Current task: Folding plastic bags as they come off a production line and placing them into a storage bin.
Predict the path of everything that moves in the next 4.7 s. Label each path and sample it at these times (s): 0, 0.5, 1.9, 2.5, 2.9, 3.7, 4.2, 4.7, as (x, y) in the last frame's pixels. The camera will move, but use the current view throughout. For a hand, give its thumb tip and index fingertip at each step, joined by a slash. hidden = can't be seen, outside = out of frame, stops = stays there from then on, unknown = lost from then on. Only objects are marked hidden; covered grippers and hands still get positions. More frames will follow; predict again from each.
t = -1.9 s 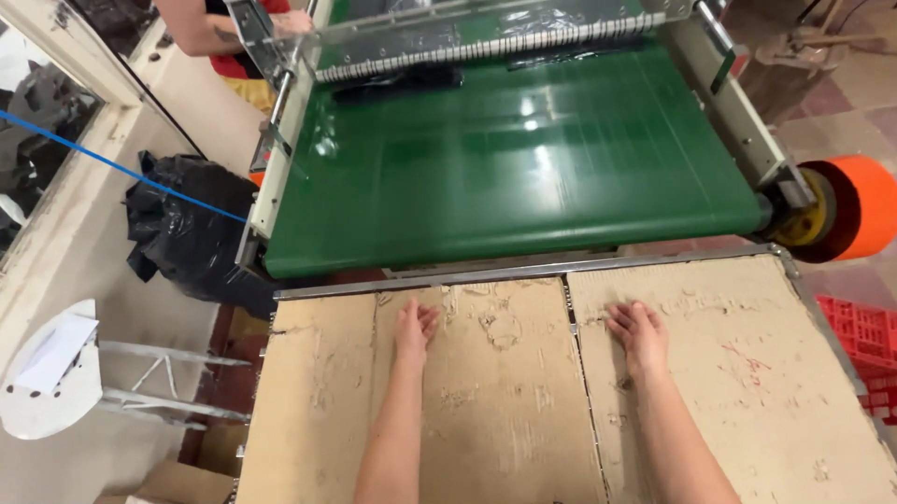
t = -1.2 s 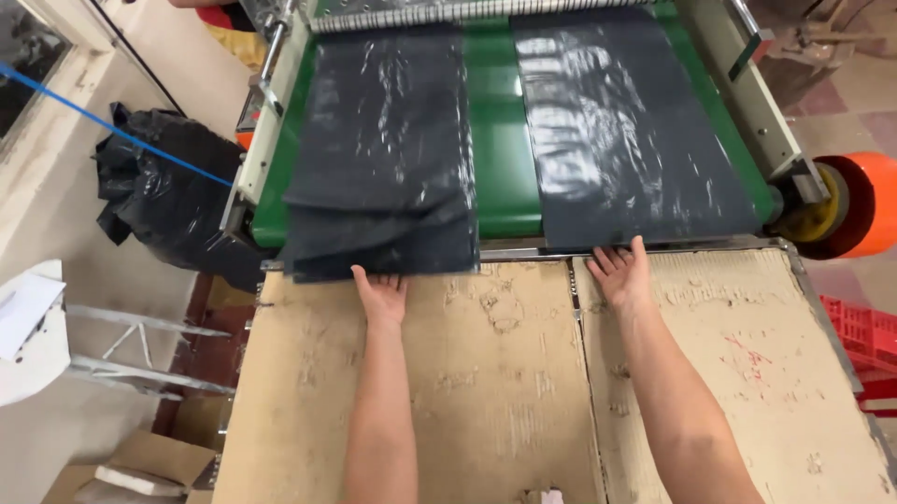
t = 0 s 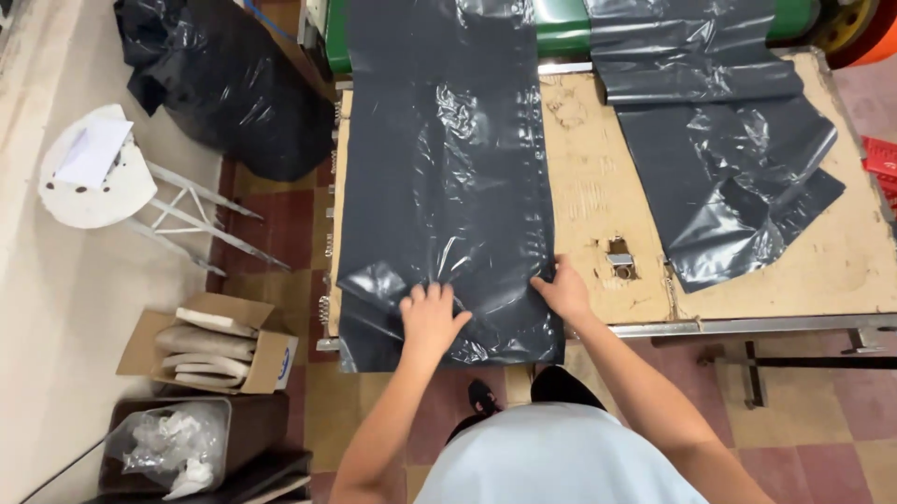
black plastic bag stack: (446, 189) (438, 191) (478, 167) (483, 150) (489, 146) (488, 202) (489, 202) (493, 227)
left hand: (464, 318)/(444, 291) (470, 371)/(452, 313) (349, 144)/(369, 159) (444, 166)/(429, 151) (508, 184)/(498, 160) (377, 185)/(364, 189) (487, 204)/(468, 173) (459, 312)/(447, 316)
right hand: (530, 280)/(551, 260) (529, 289)/(534, 256) (554, 101)/(551, 98) (532, 107)/(561, 95) (530, 90)/(552, 105) (592, 204)/(576, 207) (495, 186)/(506, 151) (487, 316)/(476, 288)

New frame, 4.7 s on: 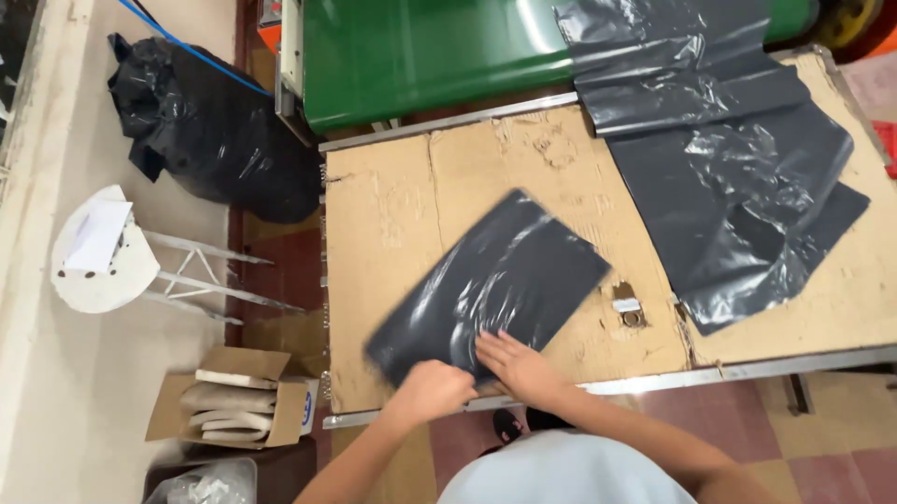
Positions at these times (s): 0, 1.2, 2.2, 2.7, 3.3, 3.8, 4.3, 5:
black plastic bag stack: (488, 291) (457, 323) stops
black plastic bag stack: (715, 147) (700, 142) (862, 281) (677, 234) (691, 229) (720, 258) (693, 264) (740, 276)
left hand: (462, 385)/(450, 392) (740, 320)/(735, 255) outside (588, 154)/(600, 169) (714, 183)/(691, 175) (600, 174)/(655, 184) (635, 267)/(609, 246) (718, 228)/(704, 262)
right hand: (493, 382)/(477, 354) (843, 191)/(859, 188) outside (795, 164)/(794, 154) (755, 132)/(760, 81) (824, 194)/(830, 187) (813, 318)/(795, 286) (772, 342)/(759, 354)

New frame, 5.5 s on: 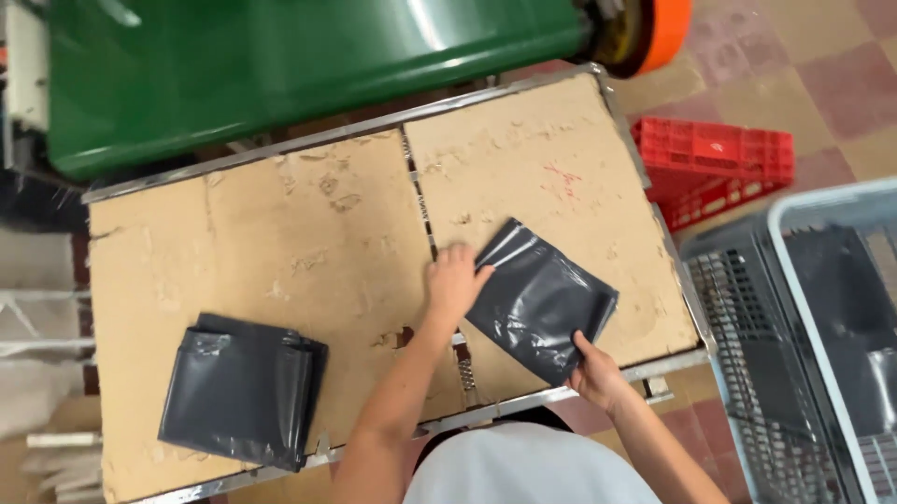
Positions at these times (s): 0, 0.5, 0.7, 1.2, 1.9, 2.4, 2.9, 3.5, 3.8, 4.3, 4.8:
black plastic bag stack: (541, 300) (495, 343) (347, 361) (277, 383) (237, 387) (238, 379) (263, 415) (746, 364) outside (810, 371) (819, 387)
left hand: (492, 266)/(469, 253) (388, 411)/(386, 420) (257, 435)/(242, 441) (182, 396)/(179, 389) (152, 408)/(152, 398) (198, 390)/(161, 375) (245, 381)/(234, 370) (602, 421)/(592, 391) (594, 364)/(589, 343) (614, 347)/(606, 330) (588, 354)/(577, 335)
right hand: (574, 330)/(557, 338) (494, 315)/(495, 301) (412, 340)/(413, 319) (277, 382)/(285, 358) (289, 381)/(308, 356) (245, 471)/(212, 437) (286, 419)/(301, 360) (812, 419)/(817, 418) outside (830, 399)/(833, 402) (840, 420)/(849, 430)

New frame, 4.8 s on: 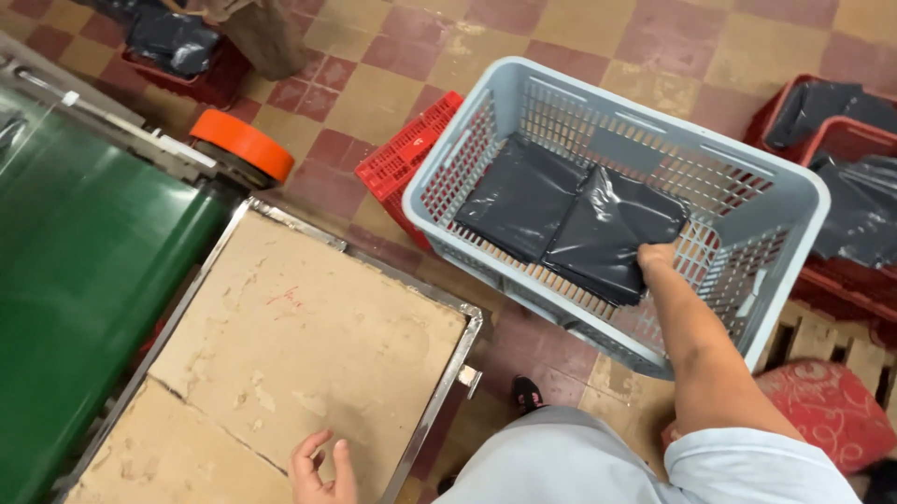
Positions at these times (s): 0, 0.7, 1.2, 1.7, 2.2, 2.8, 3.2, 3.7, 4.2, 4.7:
black plastic bag stack: hidden hidden outside outside outside outside outside (88, 316) (287, 299) (287, 299)
left hand: (341, 443)/(329, 434) outside outside outside outside outside outside outside outside outside
right hand: (644, 246)/(662, 243) (473, 272)/(476, 247) (279, 489)/(275, 449) (290, 483)/(285, 437) (247, 439)/(252, 425) (195, 345)/(194, 344) (150, 329)/(151, 334) (241, 339)/(262, 331) outside outside

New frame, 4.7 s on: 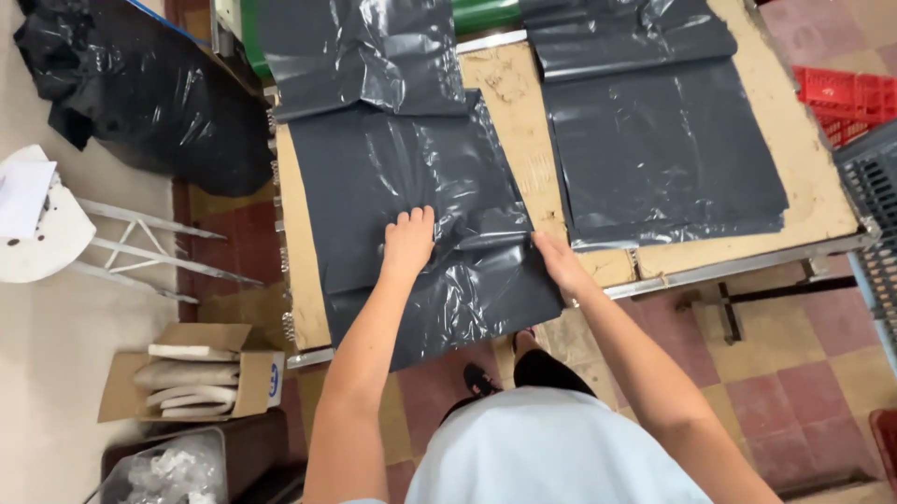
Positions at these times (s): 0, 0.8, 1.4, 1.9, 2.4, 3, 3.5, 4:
black plastic bag stack: (406, 175) (399, 203) (397, 196) (435, 275) (424, 164) (417, 147) (428, 160) (429, 176)
left hand: (429, 245)/(427, 211) (431, 332)/(432, 336) (380, 346)/(372, 342) (365, 452)/(327, 418) (289, 196)/(328, 204) (361, 278)/(356, 287) (460, 172)/(437, 136) (382, 136)/(409, 132)
right hand: (532, 228)/(526, 234) (502, 263)/(503, 231) (495, 242)/(483, 220) (635, 301)/(605, 297) (479, 78)/(482, 83) (536, 218)/(549, 194) (457, 87)/(455, 40) (447, 96)/(442, 83)

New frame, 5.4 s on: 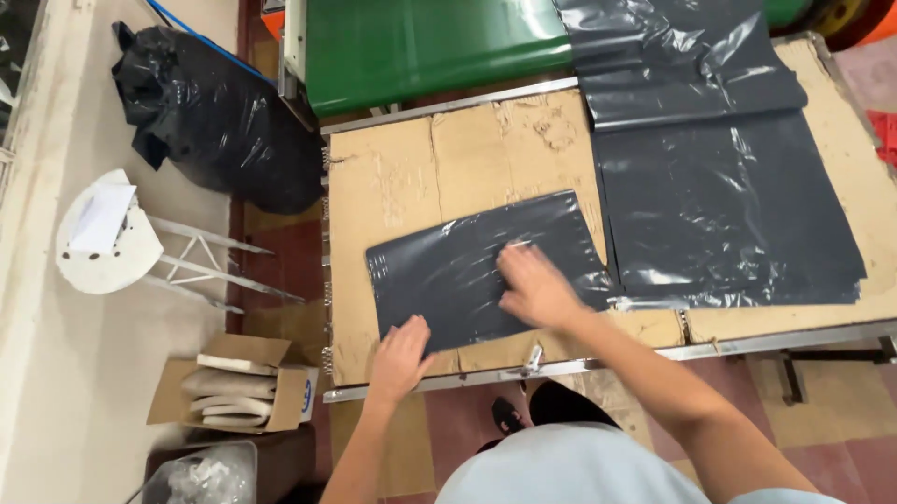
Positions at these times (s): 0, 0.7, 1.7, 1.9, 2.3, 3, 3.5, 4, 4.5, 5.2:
black plastic bag stack: (488, 273) (502, 277) (477, 297) stops
black plastic bag stack: (708, 140) (708, 140) (670, 154) (667, 126) (719, 186) (664, 228) (663, 238) (661, 239) (663, 270) (684, 260)
left hand: (440, 354)/(425, 323) (444, 291)/(436, 299) (664, 317)/(658, 254) (663, 292)/(657, 240) (718, 333)/(706, 327) (601, 75)/(611, 97) (608, 139)/(588, 151) (658, 135)/(663, 156) (584, 193)/(565, 203) (689, 346)/(670, 340)
right hand: (504, 298)/(503, 256) (548, 298)/(543, 299) (806, 217)/(814, 217) (832, 156)/(836, 154) outside (844, 123)/(837, 114) (779, 117)/(798, 94) (747, 112)/(745, 100) (824, 275)/(817, 266) (699, 347)/(685, 298)

